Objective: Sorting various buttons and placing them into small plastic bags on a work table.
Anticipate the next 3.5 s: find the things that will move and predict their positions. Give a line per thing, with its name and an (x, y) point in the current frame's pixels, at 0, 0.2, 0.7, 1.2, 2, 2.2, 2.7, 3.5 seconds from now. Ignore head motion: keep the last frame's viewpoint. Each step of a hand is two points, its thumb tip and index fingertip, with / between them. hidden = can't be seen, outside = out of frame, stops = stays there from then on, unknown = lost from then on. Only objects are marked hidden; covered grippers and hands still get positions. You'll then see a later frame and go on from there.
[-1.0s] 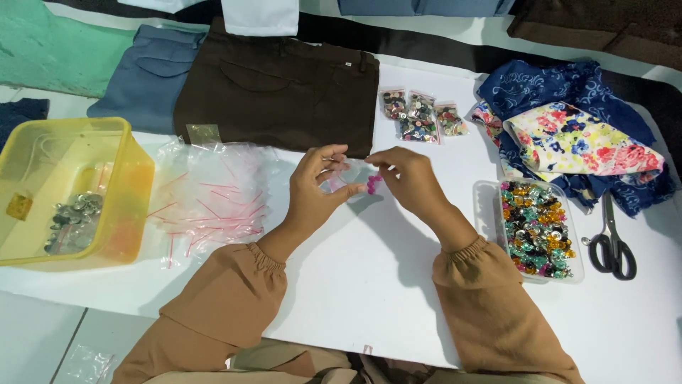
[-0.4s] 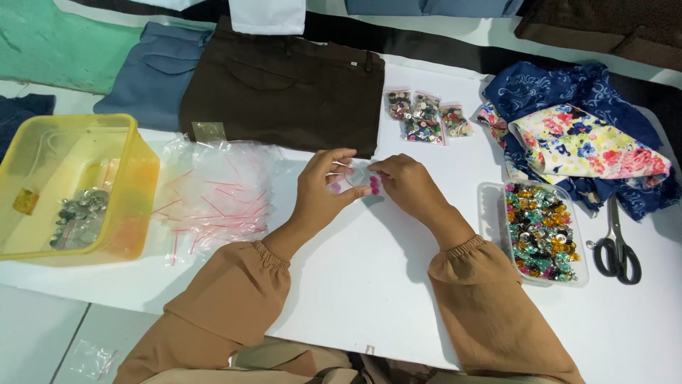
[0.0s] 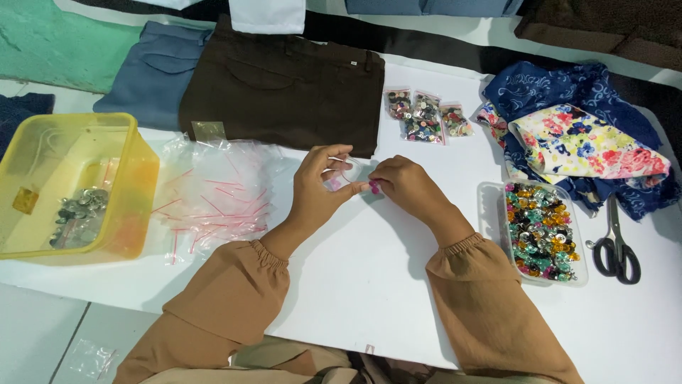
small clear plastic bag: (340, 177) (341, 175) (349, 180) (343, 178) (342, 181) (344, 179) (353, 197) (361, 187)
pink button: (374, 183) (382, 167) hidden hidden hidden hidden hidden hidden
pink button: (375, 190) (375, 190) (375, 190) (375, 185) (380, 182) (380, 156) hidden hidden
left hand: (368, 185)/(349, 150) (369, 183)/(351, 151) (373, 187)/(354, 152) (369, 181)/(348, 149) (370, 189)/(348, 149) (370, 189)/(349, 146) (360, 176)/(348, 143) (368, 198)/(373, 186)
right hand: (381, 182)/(370, 176) (380, 173)/(375, 163) (366, 169)/(364, 153) (379, 192)/(376, 168) (377, 184)/(377, 174) (377, 161)/(379, 150) (375, 185)/(362, 171) (373, 167)/(373, 151)

